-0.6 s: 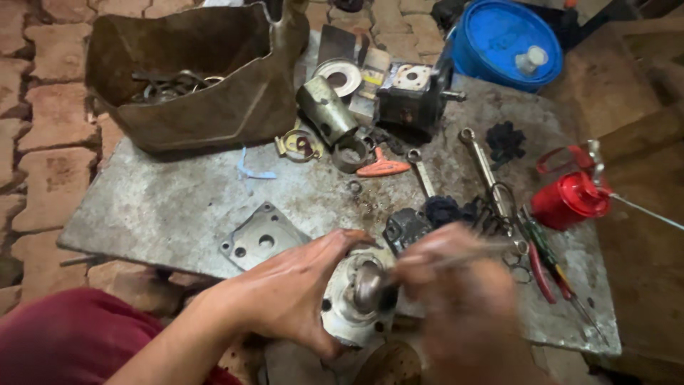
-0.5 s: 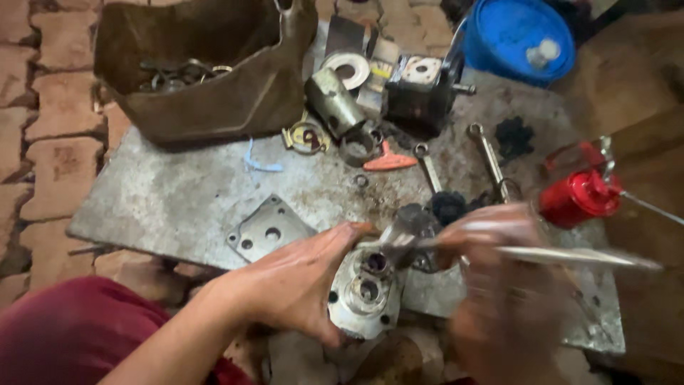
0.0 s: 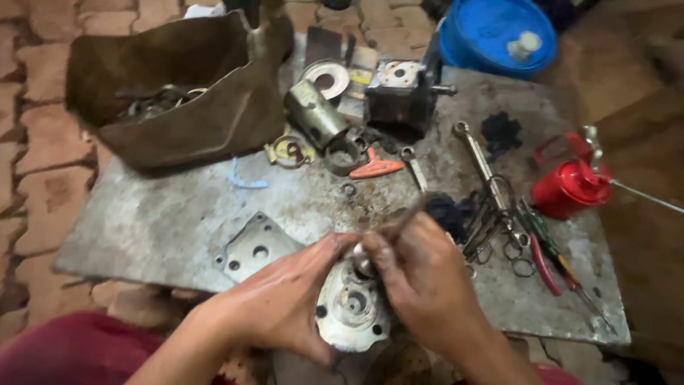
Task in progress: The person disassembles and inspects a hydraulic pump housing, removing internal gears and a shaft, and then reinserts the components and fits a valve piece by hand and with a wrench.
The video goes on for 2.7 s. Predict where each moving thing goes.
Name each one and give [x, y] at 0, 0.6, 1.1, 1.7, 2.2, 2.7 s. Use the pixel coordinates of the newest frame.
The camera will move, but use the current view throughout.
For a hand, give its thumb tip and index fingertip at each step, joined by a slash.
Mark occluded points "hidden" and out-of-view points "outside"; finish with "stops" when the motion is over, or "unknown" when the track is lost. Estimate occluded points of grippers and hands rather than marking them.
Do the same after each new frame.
metal hydraulic pump housing with shaft: [352, 305] [351, 272] [352, 250] [350, 218] [370, 214] [370, 224]
steel socket wrench with long handle: [391, 230] [496, 225] [477, 229] [446, 235] [426, 245] [473, 238]
left hand: [332, 357]/[358, 233] [338, 311]/[357, 224] [340, 251]/[356, 196] [357, 183]/[354, 177] [400, 218]/[366, 160] [353, 255]/[386, 177]
right hand: [380, 229]/[382, 233] [461, 228]/[441, 235] [452, 228]/[427, 233] [433, 231]/[404, 245] [412, 244]/[398, 223] [470, 228]/[432, 235]

